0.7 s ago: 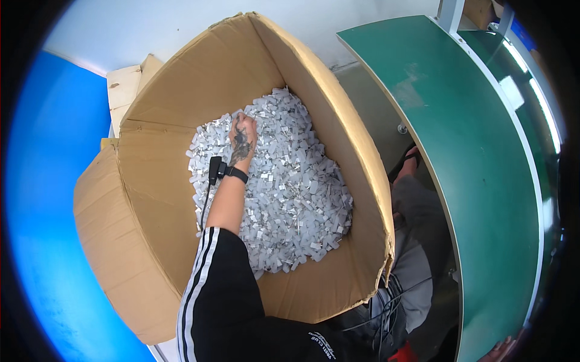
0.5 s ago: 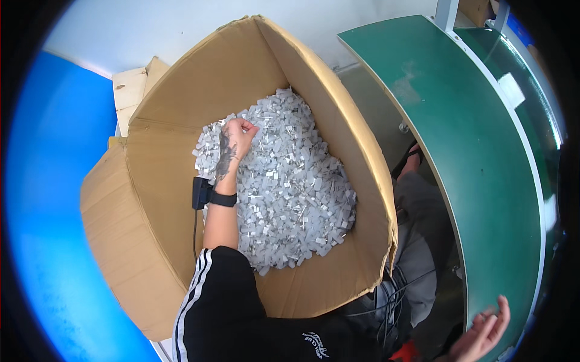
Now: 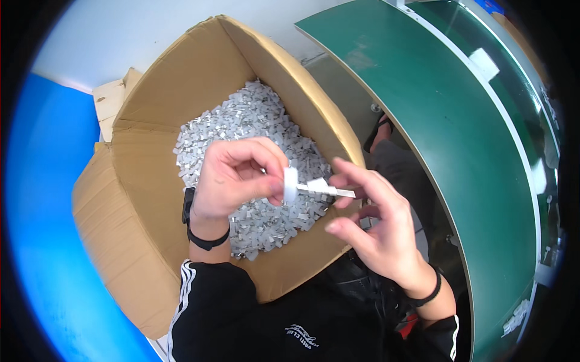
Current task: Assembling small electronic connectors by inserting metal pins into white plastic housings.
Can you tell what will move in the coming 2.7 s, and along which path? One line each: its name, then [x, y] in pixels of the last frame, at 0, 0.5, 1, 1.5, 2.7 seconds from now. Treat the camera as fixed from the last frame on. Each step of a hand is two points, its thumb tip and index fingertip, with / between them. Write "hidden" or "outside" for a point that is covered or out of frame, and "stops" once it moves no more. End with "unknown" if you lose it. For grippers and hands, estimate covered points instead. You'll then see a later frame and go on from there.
white plastic connector with metal strip and wires: [294, 186] [389, 237] [421, 261] [428, 268] [488, 218]
left hand: [279, 181]/[275, 175] [372, 254]/[379, 220] [397, 264]/[406, 248] [398, 264]/[407, 250] [337, 161]/[330, 158]
right hand: [326, 224]/[340, 164] [400, 238]/[401, 230] [424, 254]/[423, 247] [438, 256]/[423, 231] [497, 219]/[494, 212]

